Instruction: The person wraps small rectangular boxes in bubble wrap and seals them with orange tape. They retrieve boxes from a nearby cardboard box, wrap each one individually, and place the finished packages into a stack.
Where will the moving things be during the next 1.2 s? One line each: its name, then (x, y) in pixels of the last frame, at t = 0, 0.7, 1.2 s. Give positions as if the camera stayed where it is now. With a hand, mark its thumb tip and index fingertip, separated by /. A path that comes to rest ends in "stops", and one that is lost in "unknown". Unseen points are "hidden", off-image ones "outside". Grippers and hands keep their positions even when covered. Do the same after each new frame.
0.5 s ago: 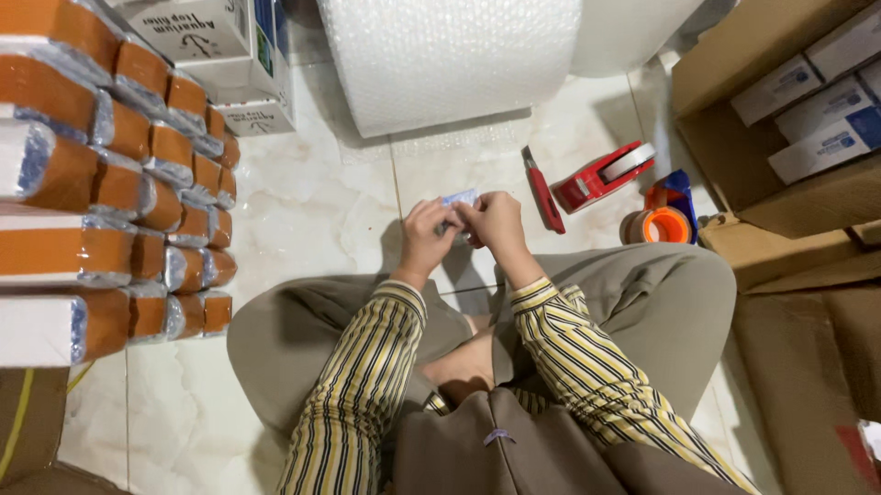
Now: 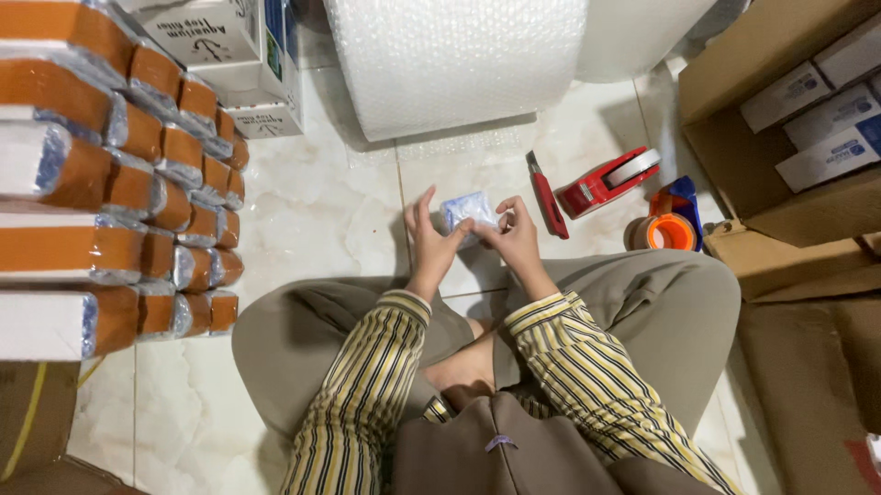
small blue and white box in bubble wrap: (468, 213) (489, 234) (457, 202)
left hand: (475, 225)/(445, 207) (484, 274)/(468, 206) (471, 232)/(436, 207)
right hand: (476, 232)/(499, 221) (506, 216)/(499, 192) (468, 234)/(481, 194)

